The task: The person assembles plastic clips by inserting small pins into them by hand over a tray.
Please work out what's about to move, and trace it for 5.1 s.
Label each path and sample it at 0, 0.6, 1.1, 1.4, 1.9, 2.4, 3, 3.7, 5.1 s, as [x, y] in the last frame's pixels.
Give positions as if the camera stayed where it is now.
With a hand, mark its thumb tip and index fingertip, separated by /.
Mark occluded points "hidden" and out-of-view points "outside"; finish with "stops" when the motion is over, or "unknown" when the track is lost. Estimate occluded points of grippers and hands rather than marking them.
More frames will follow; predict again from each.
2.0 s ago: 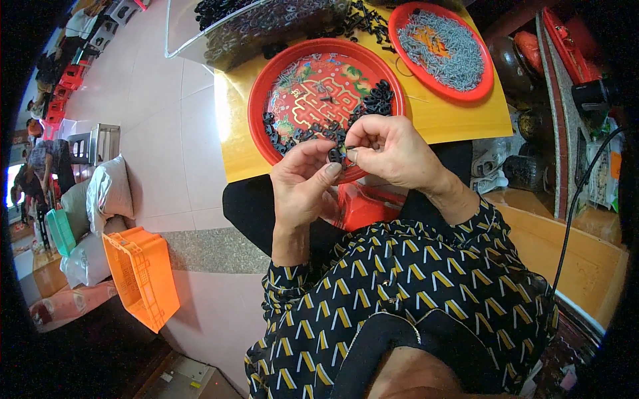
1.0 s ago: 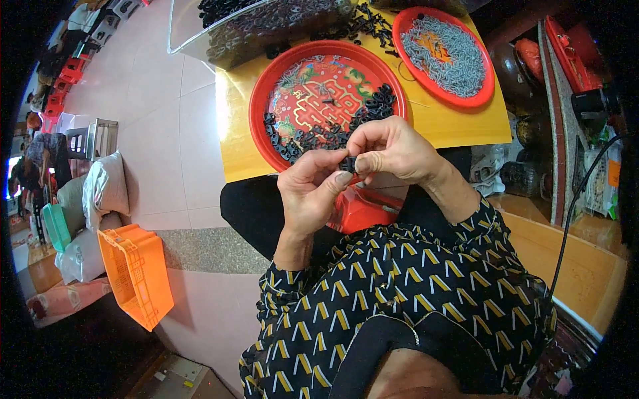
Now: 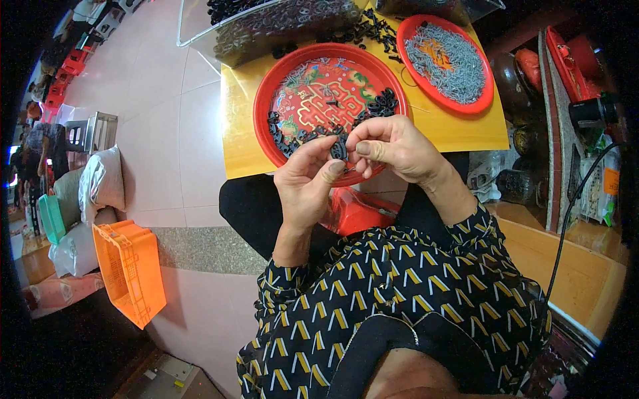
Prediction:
small black clip lever: hidden hidden hidden hidden hidden hidden hidden [364, 137] [352, 154]
small metal pin: hidden hidden hidden hidden hidden hidden hidden [338, 134] [350, 150]
left hand: [342, 163]/[333, 139] [338, 165]/[317, 130] [311, 159]/[304, 146] [296, 154]/[292, 143] [332, 155]/[337, 145] [333, 99]/[336, 97] [340, 99]/[331, 95] [328, 129]/[331, 124] [344, 155]/[345, 152]
right hand: [358, 147]/[351, 147] [355, 128]/[356, 132] [361, 115]/[363, 109] [349, 144]/[351, 136] [371, 123]/[366, 114] [386, 124]/[382, 114] [383, 128]/[378, 120] [367, 140]/[362, 131] [357, 157]/[354, 152]

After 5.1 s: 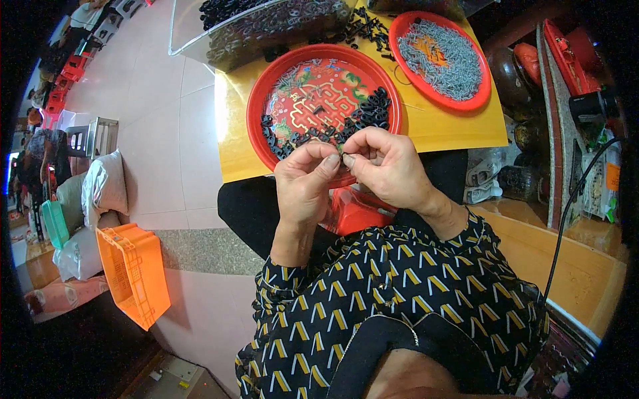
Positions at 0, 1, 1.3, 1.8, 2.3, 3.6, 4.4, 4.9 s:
black plastic clip: hidden hidden hidden [355, 121] [341, 152] [322, 154] stops
small black clip lever: [343, 156] [363, 171] [383, 150] [386, 143] [361, 147] [354, 148] [349, 141] [341, 149]
small metal pin: [340, 152] [361, 168] [377, 149] [382, 138] [355, 144] [348, 145] hidden hidden
left hand: [335, 157]/[335, 154] [356, 172]/[358, 171] [351, 142]/[354, 132] [349, 130]/[353, 122] [340, 157]/[337, 141] [328, 165]/[320, 143] stops
right hand: [348, 159]/[346, 153] [366, 171]/[365, 164] [386, 153]/[385, 145] [389, 143]/[386, 139] [366, 149]/[361, 142] [359, 144]/[349, 141] [355, 142]/[350, 135] [346, 151]/[343, 146]

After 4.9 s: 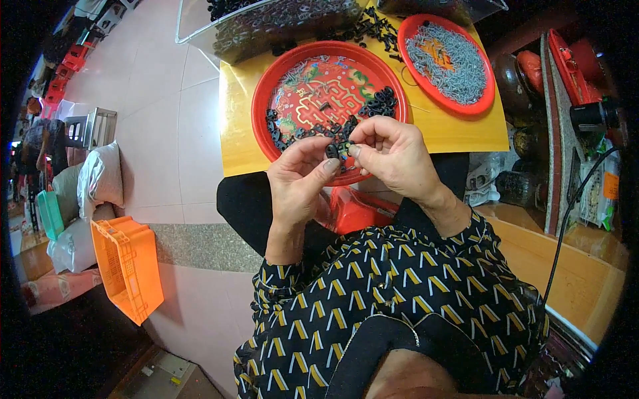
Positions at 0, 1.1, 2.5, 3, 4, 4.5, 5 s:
black plastic clip: [332, 151] [343, 163] [348, 156] hidden hidden hidden hidden
left hand: [336, 164]/[327, 140] [345, 173]/[340, 151] [349, 170]/[343, 145] [332, 161]/[324, 141] [307, 105]/[313, 98] [323, 106]/[320, 101] [327, 108]/[321, 103]
right hand: [354, 149]/[351, 143] [355, 164]/[352, 154] [360, 151]/[356, 152] outside [360, 121]/[357, 114] [358, 128]/[357, 121] [359, 105]/[353, 99]

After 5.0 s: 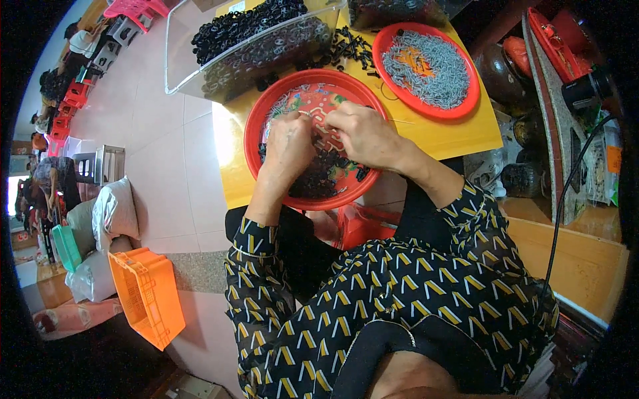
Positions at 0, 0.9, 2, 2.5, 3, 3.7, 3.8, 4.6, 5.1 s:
black plastic clip: hidden hidden hidden hidden [343, 162] [342, 147] [335, 157] [318, 173] [325, 186]
small black clip lever: hidden hidden [335, 175] [341, 171] [397, 135] [380, 150] [369, 158] [341, 166] [340, 171]
small metal pin: [305, 113] hidden [329, 174] [337, 170] [391, 132] [378, 151] [367, 156] hidden hidden
left hand: [314, 135]/[308, 131] [306, 159]/[308, 154] [322, 179]/[326, 174] [334, 173]/[336, 172] [334, 155]/[335, 150] [339, 150]/[341, 144] [334, 158]/[335, 146] [314, 180]/[309, 170] [322, 194]/[318, 172]
right hand: [341, 130]/[333, 125] [351, 72]/[347, 62] [338, 183]/[336, 176] [342, 174]/[340, 171] [402, 134]/[397, 131] [385, 148]/[382, 148] [375, 155]/[371, 152] [346, 164]/[339, 161] [343, 169]/[339, 171]

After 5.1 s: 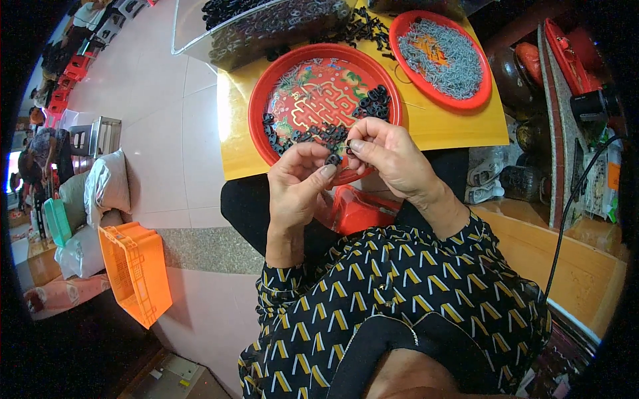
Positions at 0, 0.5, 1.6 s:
right hand: [354, 144]/[349, 146] [353, 154]/[350, 150] [346, 159]/[345, 152]

